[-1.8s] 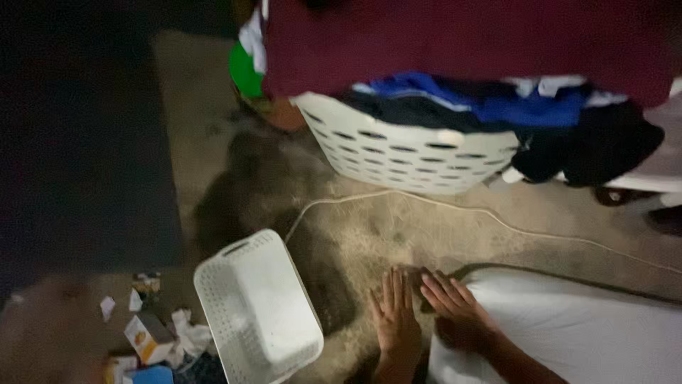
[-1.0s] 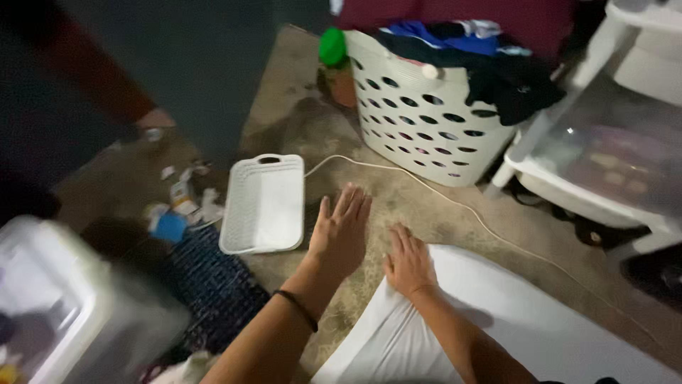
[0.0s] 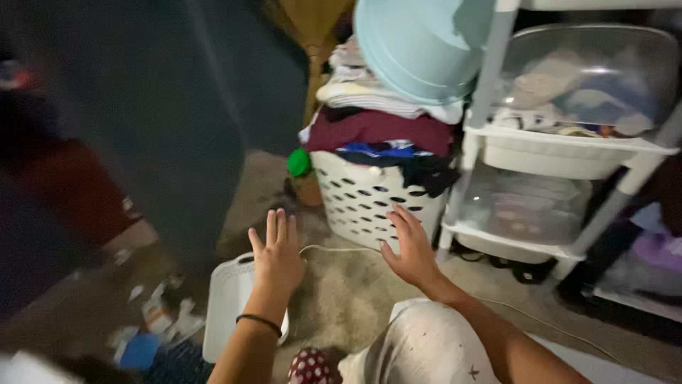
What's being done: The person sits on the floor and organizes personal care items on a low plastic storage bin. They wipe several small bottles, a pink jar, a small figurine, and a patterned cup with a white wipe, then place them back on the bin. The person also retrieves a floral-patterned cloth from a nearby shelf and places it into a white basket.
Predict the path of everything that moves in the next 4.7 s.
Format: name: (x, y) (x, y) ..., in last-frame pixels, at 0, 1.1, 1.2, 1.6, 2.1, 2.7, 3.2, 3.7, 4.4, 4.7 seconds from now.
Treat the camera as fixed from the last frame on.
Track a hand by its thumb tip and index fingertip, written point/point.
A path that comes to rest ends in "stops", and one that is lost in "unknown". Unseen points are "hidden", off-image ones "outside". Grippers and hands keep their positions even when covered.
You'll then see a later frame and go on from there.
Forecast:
floral wet wipes pack: hidden hidden hidden hidden hidden hidden hidden hidden (504, 70) (518, 64)
white cloth with brown spots: hidden outside outside outside outside hidden hidden hidden (506, 14) (550, 12)
left hand: (299, 253)/(291, 214) outside outside outside outside (459, 32)/outside (509, 27)/outside outside (472, 61)/(503, 37) (511, 56)/(549, 36)
right hand: (383, 242)/(390, 213) outside outside outside outside outside unknown

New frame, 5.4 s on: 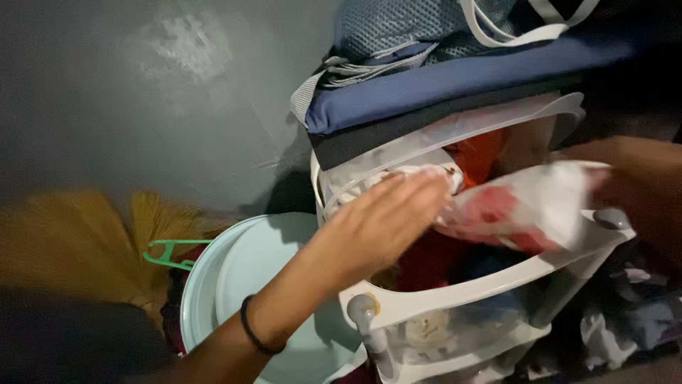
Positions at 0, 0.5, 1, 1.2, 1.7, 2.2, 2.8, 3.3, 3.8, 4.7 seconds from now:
floral wet wipes pack: (517, 210) (456, 275) outside outside hidden hidden hidden hidden hidden hidden
translucent domed flip lid: (448, 139) (413, 147) hidden hidden hidden hidden hidden hidden hidden hidden
white cloth with brown spots: (410, 179) (364, 179) hidden hidden hidden hidden hidden hidden hidden hidden
left hand: (411, 223)/(443, 194) (350, 258)/(350, 224) outside/(242, 356) outside unknown
right hand: (536, 202)/(529, 187) (456, 237)/(443, 241) (324, 315)/(323, 329) outside unknown

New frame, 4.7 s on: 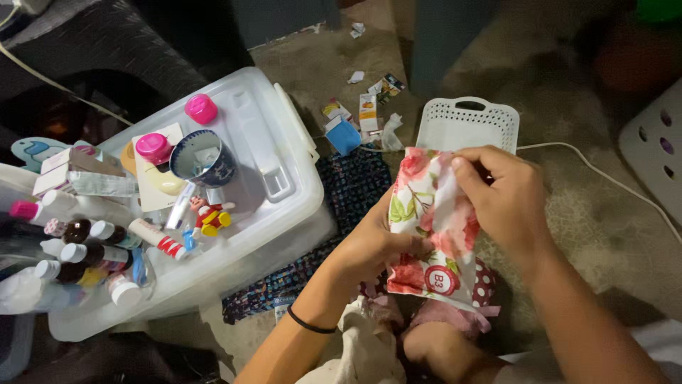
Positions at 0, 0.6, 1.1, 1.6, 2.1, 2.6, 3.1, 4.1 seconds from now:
small white perforated basket: (467, 139) (467, 139) (467, 139) (467, 139) (455, 159) (447, 158) (490, 171) (533, 180)
floral wet wipes pack: (434, 226) (419, 210) (409, 197) (430, 189) (540, 184) (551, 192) (551, 192) hidden
white wet wipe: hidden (419, 196) (535, 204) (498, 234) (591, 249) (531, 169) (501, 154) (433, 194)
left hand: (425, 243)/(428, 183) (386, 183)/(402, 177) (380, 172)/(399, 168) (421, 190)/(405, 165) (410, 193)/(416, 204) (402, 191)/(409, 200) (396, 183)/(410, 187) (405, 187)/(418, 182)
right hand: (457, 161)/(457, 156) (434, 197)/(430, 184) (626, 170)/(591, 192) (465, 173)/(462, 166) (538, 204)/(552, 205) (559, 168)/(568, 142) (515, 148)/(516, 129) (430, 181)/(428, 176)

